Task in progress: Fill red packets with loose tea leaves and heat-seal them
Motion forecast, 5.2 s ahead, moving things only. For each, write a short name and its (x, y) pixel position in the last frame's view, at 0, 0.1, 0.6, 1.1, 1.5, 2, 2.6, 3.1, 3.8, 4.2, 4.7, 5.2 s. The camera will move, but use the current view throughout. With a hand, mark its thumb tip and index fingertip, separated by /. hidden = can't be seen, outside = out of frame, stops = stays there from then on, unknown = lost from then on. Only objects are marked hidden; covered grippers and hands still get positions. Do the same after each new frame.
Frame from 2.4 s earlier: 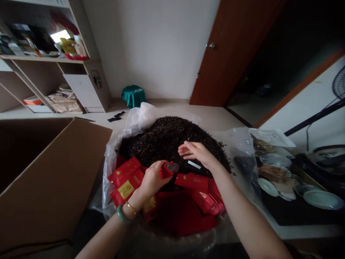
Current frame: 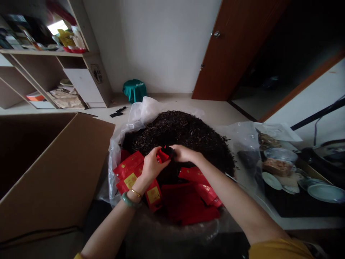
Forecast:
red tea packet: (163, 155) (162, 156) (162, 155) (162, 155) (162, 155) (163, 156) (164, 157) (164, 158) (170, 161) (170, 163) (170, 168) (170, 171)
left hand: (167, 160)/(162, 148) (167, 159)/(162, 148) (167, 160)/(161, 147) (167, 160)/(161, 147) (167, 159)/(161, 147) (167, 158)/(161, 145) (167, 160)/(162, 147) (166, 162)/(159, 144) (171, 157)/(168, 155) (168, 153)/(168, 158) (178, 167)/(176, 163) (178, 167)/(176, 164)
right hand: (175, 159)/(166, 153) (174, 169)/(164, 159) (172, 158)/(167, 155) (170, 145)/(166, 139) (168, 151)/(163, 145) (169, 145)/(162, 143) (170, 152)/(166, 144) (164, 160)/(164, 155) (172, 157)/(174, 160) (169, 154)/(172, 150) (174, 154)/(174, 154) (201, 166)/(199, 157)

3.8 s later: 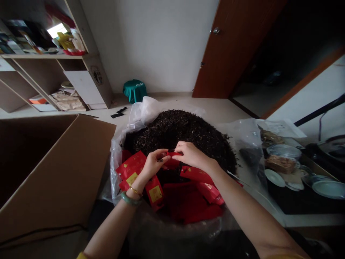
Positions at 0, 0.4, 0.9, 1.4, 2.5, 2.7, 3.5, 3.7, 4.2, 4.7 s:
red tea packet: (171, 160) (171, 162) (171, 167) (171, 170) (173, 175) (173, 177) (174, 177) (173, 175) (169, 169) (172, 171)
black handheld heat sealer: hidden hidden hidden (201, 158) (180, 160) (183, 161) (182, 161) (182, 160) (197, 158) (196, 157)
left hand: (171, 156)/(169, 155) (168, 152)/(169, 157) (179, 165)/(177, 162) (179, 166)/(177, 163) (183, 176)/(181, 169) (184, 175)/(181, 169) (183, 175)/(179, 172) (182, 169)/(179, 167) (174, 156)/(170, 161) (171, 155)/(170, 163)
right hand: (173, 156)/(175, 159) (170, 153)/(173, 149) (175, 153)/(174, 153) (203, 164)/(201, 155) (183, 166)/(179, 158) (186, 169)/(180, 159) (184, 166)/(180, 160) (185, 166)/(180, 161) (199, 163)/(196, 155) (173, 155)/(174, 160)

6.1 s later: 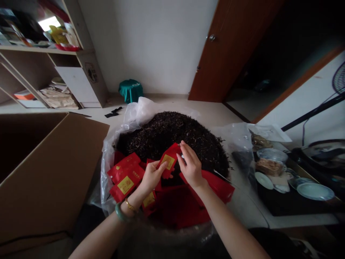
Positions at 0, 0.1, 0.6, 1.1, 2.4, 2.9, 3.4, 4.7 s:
red tea packet: (169, 160) (168, 162) (168, 164) (166, 166) (165, 162) (158, 158) (157, 159) (158, 164)
left hand: (170, 160)/(172, 168) (170, 161)/(171, 168) (167, 159)/(169, 161) (166, 164)/(168, 167) (162, 164)/(166, 152) (155, 159)/(159, 151) (153, 158)/(156, 150) (151, 158)/(155, 144)
right hand: (179, 156)/(177, 145) (177, 156)/(175, 151) (177, 161)/(177, 162) (174, 168)/(174, 175) (168, 153)/(156, 166) (175, 156)/(169, 157) (169, 156)/(165, 151) (158, 154)/(158, 152)

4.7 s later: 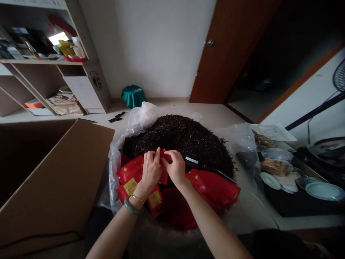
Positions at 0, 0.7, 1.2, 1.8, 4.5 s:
red tea packet: (163, 165) (165, 164) (166, 165) (164, 165) (160, 156)
left hand: (157, 160)/(160, 147) (161, 163)/(165, 151) (161, 161)/(165, 151) (167, 164)/(170, 154) (163, 160)/(162, 149)
right hand: (163, 156)/(163, 154) (163, 159)/(166, 166) (166, 160)/(166, 164) (166, 159)/(161, 162) (163, 170)/(159, 160)

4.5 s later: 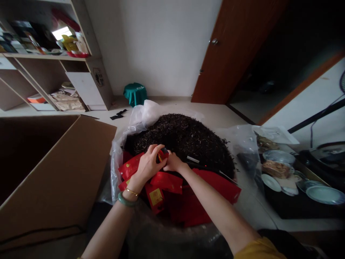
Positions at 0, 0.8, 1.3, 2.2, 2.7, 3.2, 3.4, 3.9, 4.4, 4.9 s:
red tea packet: (162, 155) (163, 156) (166, 159) stops
left hand: (165, 158)/(164, 147) (167, 161)/(161, 155) (163, 156)/(164, 155) (162, 154)/(164, 154) (162, 155)/(163, 156) (161, 156)/(163, 155) (162, 156)/(164, 156) (161, 157)/(164, 157) (162, 157)/(165, 155) (161, 155)/(163, 154)
right hand: (164, 168)/(160, 159) (172, 144)/(172, 139) (166, 150)/(164, 142) (167, 150)/(158, 149) (174, 169)/(167, 164) (175, 151)/(172, 150) (168, 149)/(166, 147) (167, 151)/(160, 148) (171, 150)/(164, 150) (166, 154)/(161, 151)

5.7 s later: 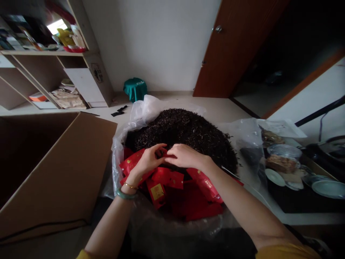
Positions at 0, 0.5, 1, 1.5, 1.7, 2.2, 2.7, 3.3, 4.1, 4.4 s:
red tea packet: (164, 156) (168, 159) (165, 153) (163, 160) (164, 161) (163, 157) (172, 158) (177, 172) stops
black handheld heat sealer: hidden hidden hidden hidden hidden (197, 155) (203, 149) (185, 162) stops
left hand: (167, 158)/(168, 146) (168, 153)/(167, 150) (161, 148)/(158, 149) (164, 148)/(165, 148) (166, 149)/(165, 147) (172, 153)/(172, 152) (183, 156)/(180, 156) (188, 174)/(182, 173) (186, 172)/(181, 176) (188, 171)/(182, 177)
right hand: (166, 158)/(168, 160) (168, 154)/(169, 156) (165, 146)/(162, 134) (164, 149)/(164, 148) (165, 149)/(166, 149) (194, 158)/(191, 148) (201, 155)/(199, 147) (182, 167)/(177, 158) (185, 167)/(181, 155) (184, 164)/(180, 157)

